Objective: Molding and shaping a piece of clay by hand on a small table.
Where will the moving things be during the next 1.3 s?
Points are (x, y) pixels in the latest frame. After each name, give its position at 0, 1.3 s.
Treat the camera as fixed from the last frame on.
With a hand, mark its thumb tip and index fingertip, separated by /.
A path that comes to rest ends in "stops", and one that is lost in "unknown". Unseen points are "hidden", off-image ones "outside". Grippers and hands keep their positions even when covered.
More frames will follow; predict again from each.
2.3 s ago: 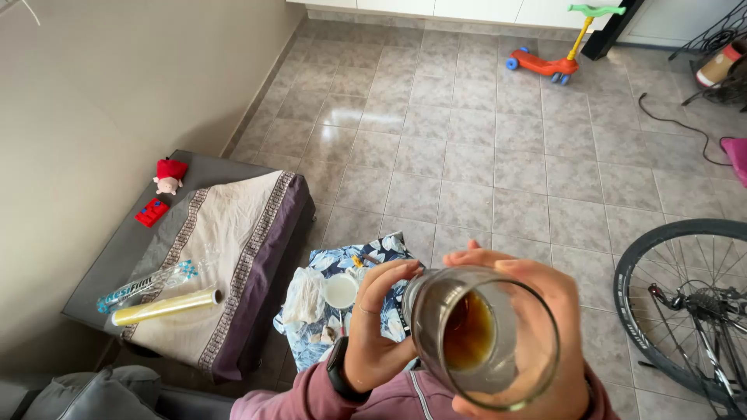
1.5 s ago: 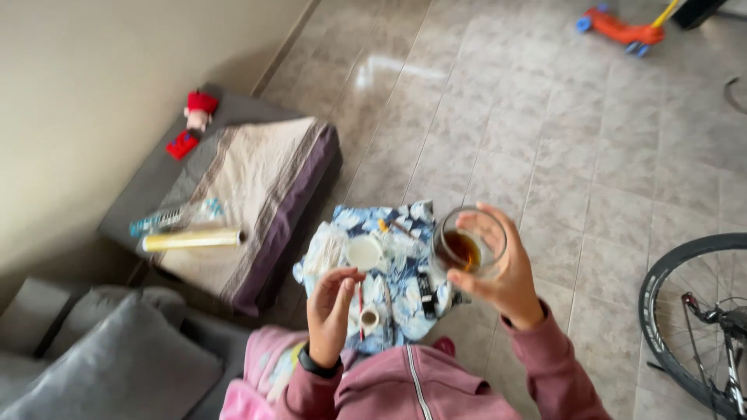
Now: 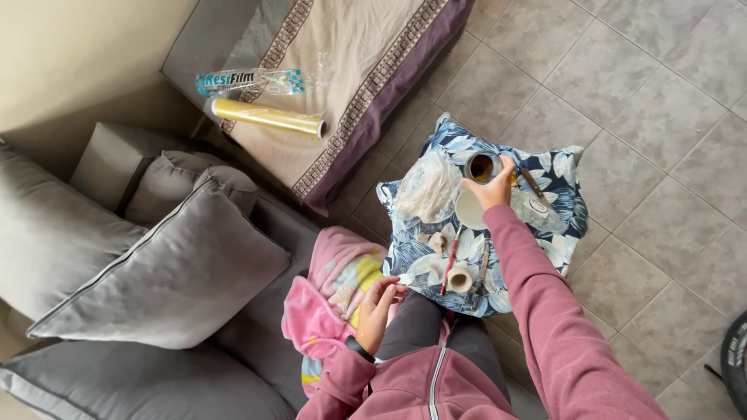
drinking glass with dark drink: (482, 167) (426, 196)
right hand: (463, 180)/(504, 154) (462, 314)/(459, 321)

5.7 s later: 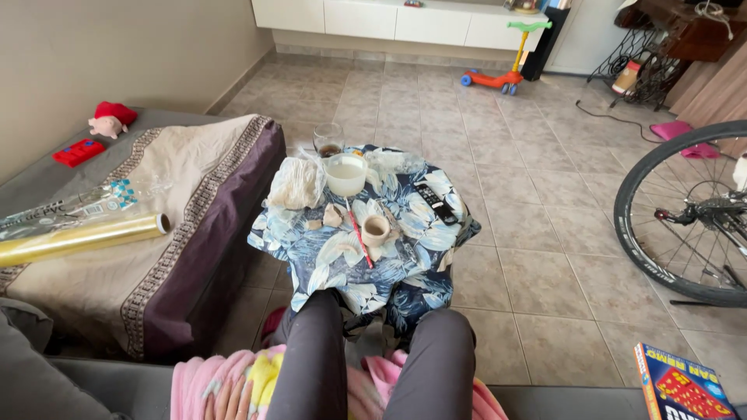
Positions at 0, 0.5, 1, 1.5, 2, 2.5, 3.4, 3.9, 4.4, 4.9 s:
small round table with blue floral cloth: (362, 222) (362, 222) (362, 222) (362, 222) (362, 227) (369, 230) (371, 235) (370, 241) (372, 248) (372, 237)

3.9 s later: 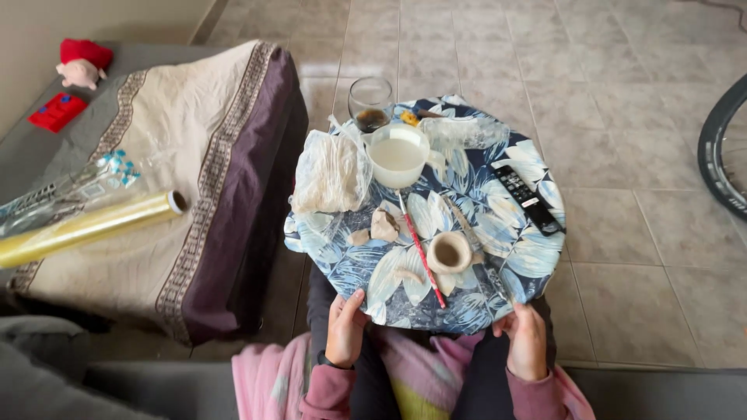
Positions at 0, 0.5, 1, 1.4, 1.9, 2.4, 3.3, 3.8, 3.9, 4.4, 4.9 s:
small clay mug: (449, 253) (449, 253) (449, 253) (449, 253) (449, 253) (449, 241) (434, 242) (435, 250) (437, 251) (438, 259) (451, 262)
clay-smeared knife: (479, 249) (479, 249) (479, 249) (467, 233) (475, 221) (460, 211) stops
left hand: (357, 295)/(363, 293) (360, 306)/(367, 296) (355, 302)/(366, 297) (326, 312)/(305, 293) (459, 285)/(424, 219) (460, 282)/(440, 223) (441, 271)/(436, 261) (409, 287)/(410, 269) (412, 289)/(412, 266) (415, 290)/(420, 269) (405, 287)/(417, 272)
right hand: (519, 304)/(503, 308) (519, 319)/(503, 306) (532, 301)/(526, 311) (482, 291)/(493, 280) (504, 270)/(517, 265) (473, 279)/(472, 240) (429, 282)/(455, 225) (433, 278)/(459, 224) (435, 281)/(457, 223) (430, 288)/(422, 242) (443, 281)/(444, 255)

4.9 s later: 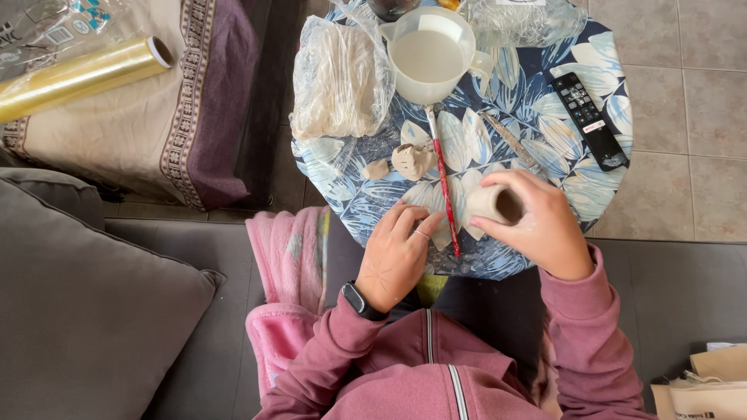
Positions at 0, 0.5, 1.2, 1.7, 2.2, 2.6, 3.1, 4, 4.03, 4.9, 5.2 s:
small clay mug: (495, 207) (522, 187) (500, 229) (488, 208) (490, 209) (515, 193) (506, 199) stops
red paintbrush: (444, 183) (444, 183) (444, 183) (444, 183) (444, 183) (444, 183) (452, 180) (540, 214) (544, 215) (509, 214) (569, 140)
left hand: (427, 224)/(444, 208) (470, 248)/(457, 196) (499, 267)/(478, 212) (480, 237)/(477, 179) (466, 251)/(451, 180) (465, 245)/(450, 184) (438, 232)/(460, 190) (442, 265)/(456, 235) (444, 266)/(461, 237) (460, 272)/(454, 220) (437, 266)/(426, 204)
right hand: (476, 219)/(481, 186) (538, 193)/(536, 149) (478, 268)/(509, 198) (480, 230)/(500, 187) (468, 232)/(482, 186) (489, 212)/(519, 163) (481, 235)/(507, 173) (572, 171)/(556, 153) (576, 170)/(558, 155) (473, 224)/(470, 212) (528, 141)/(522, 126)

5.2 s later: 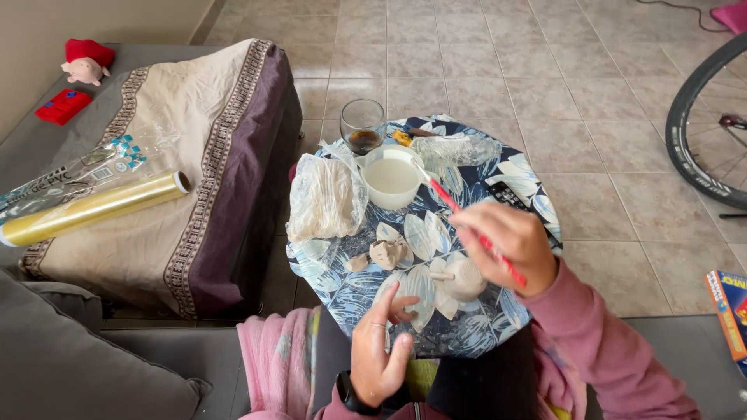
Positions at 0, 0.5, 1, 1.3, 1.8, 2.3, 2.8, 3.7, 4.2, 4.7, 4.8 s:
red paintbrush: (467, 222) (440, 164) (431, 174) (432, 175) (432, 178) (429, 171) (427, 173) (460, 159) (436, 176) (428, 176) (429, 172)
left hand: (410, 334)/(396, 282) (400, 313)/(393, 282) stops
right hand: (461, 229)/(453, 219) (445, 158)/(430, 166) (437, 167)/(422, 176) (439, 171)/(423, 180) (436, 174)/(421, 185) (435, 166)/(420, 177) (431, 168)/(419, 181) (482, 149)/(462, 156) (438, 177)/(435, 175) (433, 172)/(423, 180) (436, 168)/(426, 177)

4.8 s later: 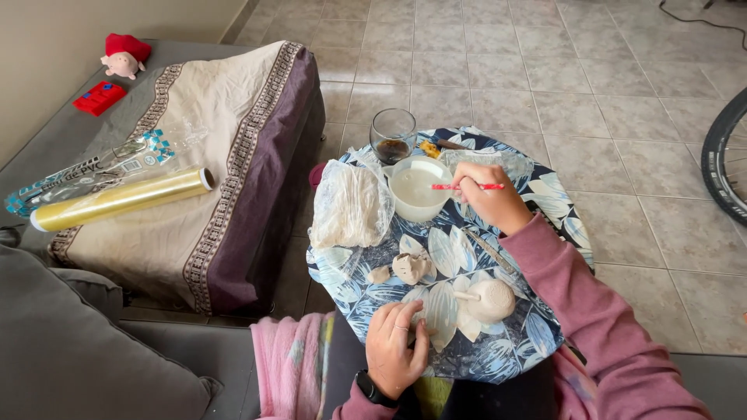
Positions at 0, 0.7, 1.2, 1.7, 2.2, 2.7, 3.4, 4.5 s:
red paintbrush: (462, 187) (457, 191) (456, 191) (471, 178) (493, 192) (507, 199) (519, 203) (510, 237)
right hand: (466, 182)/(455, 190) (458, 180)/(454, 196) (456, 185)/(446, 194) (475, 166)/(461, 177) (508, 185)/(493, 188) (525, 194)/(506, 196) (536, 199)/(516, 200) (510, 247)/(499, 231)

